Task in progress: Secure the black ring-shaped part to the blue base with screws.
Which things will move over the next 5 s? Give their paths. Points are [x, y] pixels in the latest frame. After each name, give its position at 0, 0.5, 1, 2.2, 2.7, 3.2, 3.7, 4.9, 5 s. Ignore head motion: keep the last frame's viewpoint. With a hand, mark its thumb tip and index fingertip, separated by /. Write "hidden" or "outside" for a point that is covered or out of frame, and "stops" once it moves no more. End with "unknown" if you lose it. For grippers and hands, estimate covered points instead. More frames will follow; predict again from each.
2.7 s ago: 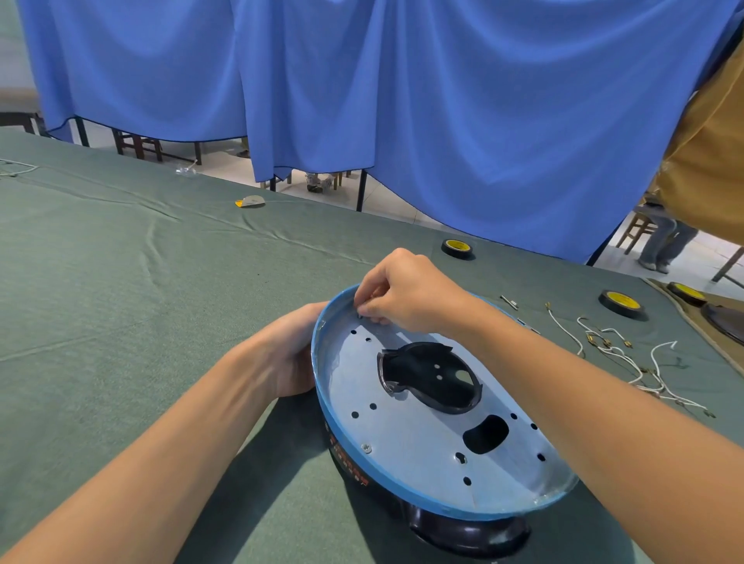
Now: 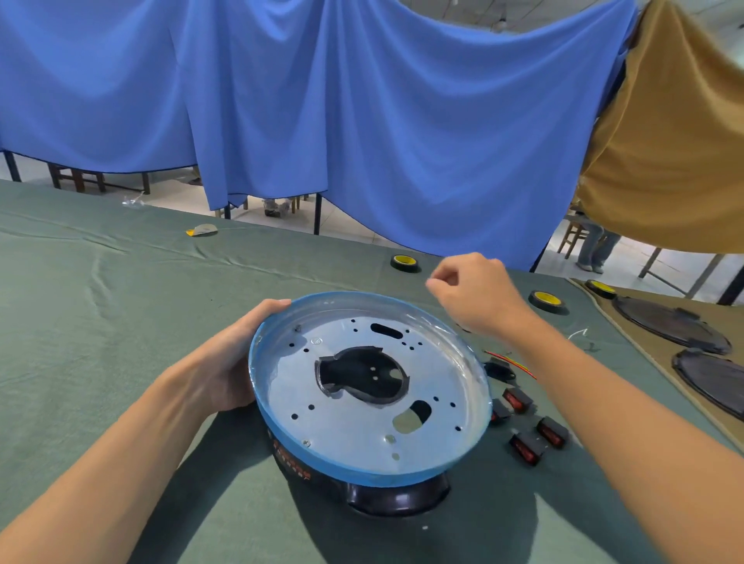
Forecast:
round blue base with black ring attached: [369, 395] [373, 400] [378, 405] [412, 434] stops
yellow-handled screwdriver: hidden [458, 385] [471, 288] [360, 286] [343, 293] [333, 296] [338, 300] [330, 303] [329, 305]
long silver screw: [298, 329] [298, 329] [298, 329] [298, 329] [298, 329] [319, 355] hidden [313, 361] [315, 361]
right hand: [434, 280]/[430, 294] [438, 356]/[456, 368] [468, 287]/[465, 295] [345, 267]/[356, 246] [331, 276]/[334, 251] [331, 284]/[314, 264] [319, 272]/[356, 270] [317, 258]/[335, 260] [298, 276]/[330, 273]

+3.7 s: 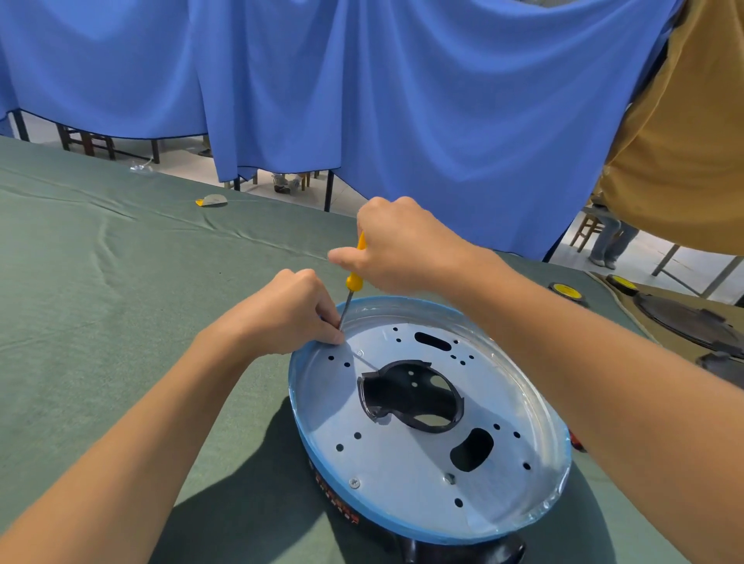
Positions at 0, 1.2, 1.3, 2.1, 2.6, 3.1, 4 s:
left hand: [340, 336]/[340, 338] [352, 319]/[352, 312] [349, 317]/[351, 313] [348, 317]/[359, 316] [350, 316]/[358, 318] [349, 308]/[358, 318] [357, 300]/[363, 313]
right hand: [336, 249]/[377, 248] [335, 234]/[355, 236] [313, 251]/[349, 250] [332, 251]/[350, 242] [328, 254]/[347, 242] [329, 260]/[342, 253] [324, 273]/[340, 260]

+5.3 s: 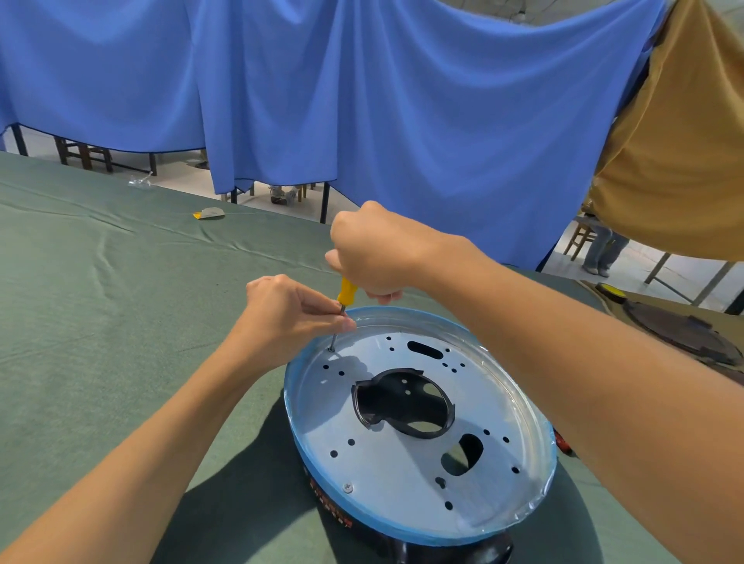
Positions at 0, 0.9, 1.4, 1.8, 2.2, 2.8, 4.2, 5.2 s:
left hand: [352, 328]/[350, 318] [350, 320]/[356, 331] [355, 323]/[351, 323] [344, 325]/[350, 338] [347, 328]/[347, 327] [344, 326]/[352, 338] [350, 326]/[348, 334] [350, 326]/[354, 335]
right hand: [341, 249]/[362, 260] [338, 288]/[343, 284] [341, 264]/[340, 284] [325, 282]/[351, 278] [325, 265]/[340, 266] [325, 274]/[345, 269] [338, 299]/[348, 285] [340, 287]/[358, 296]

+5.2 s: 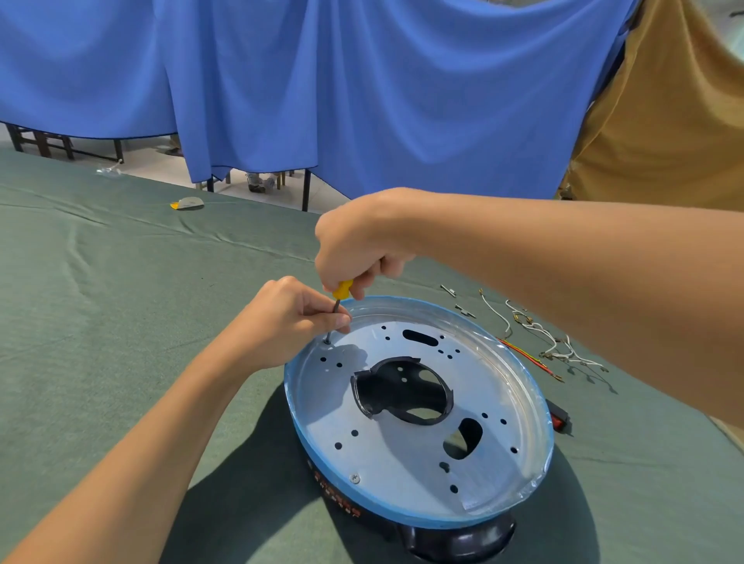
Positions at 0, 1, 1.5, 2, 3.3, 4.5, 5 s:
round blue base with black ring attached: [416, 419] [416, 419] [419, 417] [418, 417] [413, 397] [381, 254] [355, 313]
yellow-handled screwdriver: [343, 290] [343, 287] [334, 297] [325, 297] [516, 322] [465, 394] [460, 425]
left hand: [345, 318]/[350, 326] [343, 318]/[352, 320] [321, 299]/[335, 332] [323, 309]/[331, 342] [330, 321]/[332, 332] [332, 270]/[386, 228] [362, 344]/[394, 325]
right hand: [335, 278]/[353, 287] [325, 286]/[350, 284] [336, 296]/[344, 292] [313, 294]/[330, 300] [513, 304]/[502, 314] [464, 360]/[473, 375] [454, 381]/[470, 392]

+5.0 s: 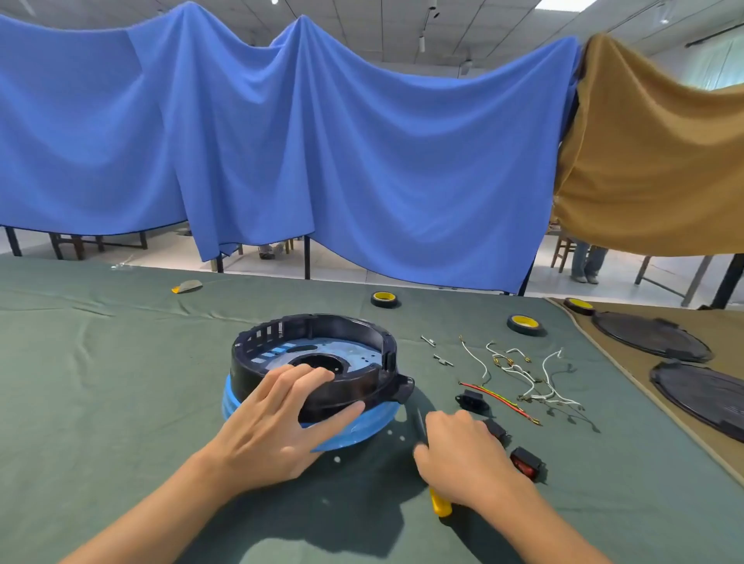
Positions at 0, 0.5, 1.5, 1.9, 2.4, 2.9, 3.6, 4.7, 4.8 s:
round blue base with black ring attached: [314, 379] [314, 383] [339, 354] [339, 349] stops
yellow-handled screwdriver: [436, 483] [430, 464] stops
left hand: [324, 408]/[353, 387] [336, 445]/[350, 412] [338, 359]/[346, 362] [401, 328]/[384, 338] [381, 370]/[386, 359] [383, 354]/[371, 361] stops
right hand: [421, 436]/[436, 446] [410, 391]/[410, 402] [392, 387]/[391, 385] [450, 347]/[441, 348] [448, 360]/[435, 358] [434, 357]/[431, 361] [397, 335]/[391, 330] [400, 336]/[390, 338] [408, 332]/[391, 335]

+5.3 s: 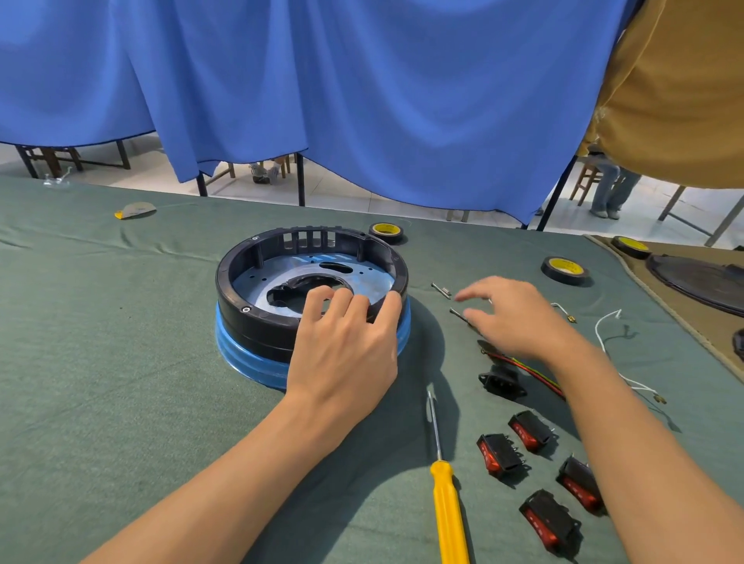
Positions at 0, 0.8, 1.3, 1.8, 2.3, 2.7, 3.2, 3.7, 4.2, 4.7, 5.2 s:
round blue base with black ring attached: [313, 307] [310, 306] [312, 296] [321, 236] [321, 268] [318, 320] [312, 328] [308, 331] [317, 336] [348, 365] [370, 388]
yellow-handled screwdriver: [443, 480] [443, 480] [443, 480] [443, 480] [443, 480] [443, 480] [443, 480] [485, 498] [482, 506] stops
long silver screw: [458, 314] [442, 297] [431, 276] [476, 259] [462, 324] [462, 322] hidden hidden hidden [312, 282] [274, 310]
left hand: [368, 323]/[373, 296] [380, 354]/[369, 301] [398, 352]/[368, 272] [391, 258]/[335, 179] [270, 164]/[254, 194] [205, 236]/[231, 294] [206, 271]/[226, 322] [209, 279]/[216, 325] [222, 279]/[215, 331] [249, 293]/[266, 342] [255, 300]/[285, 354]
right hand: [467, 308]/[453, 298] [451, 304]/[423, 296] [426, 285]/[413, 260] [468, 261]/[477, 245] [459, 328]/[448, 317] [455, 325]/[443, 310] [468, 409]/[473, 435] [473, 444]/[498, 450] [513, 341]/[491, 348] [314, 259]/[307, 261] [287, 290]/[280, 294]

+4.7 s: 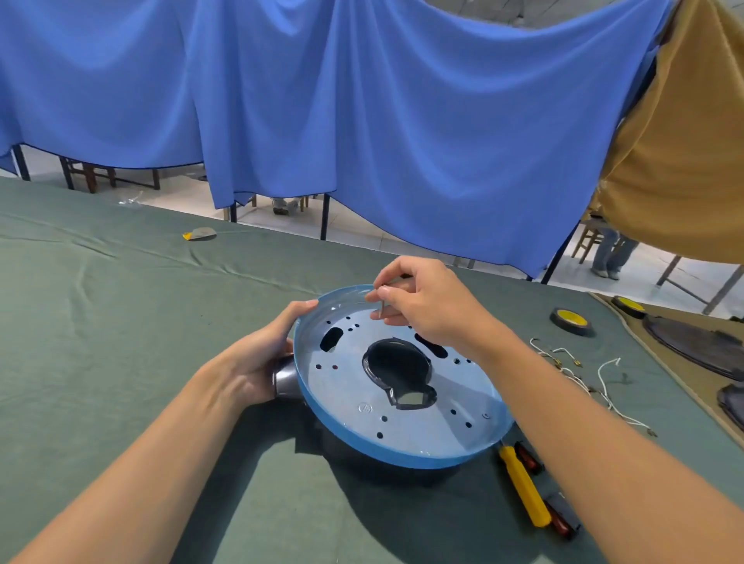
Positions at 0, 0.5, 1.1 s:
round blue base with black ring attached: [399, 377] [413, 399] [415, 403]
long silver screw: [382, 307] [346, 326] [339, 333]
left hand: [327, 311]/[332, 352] [331, 317]/[338, 366] [326, 317]/[339, 368]
right hand: [384, 289]/[379, 291] [356, 311]/[351, 314] [349, 322]/[334, 325]

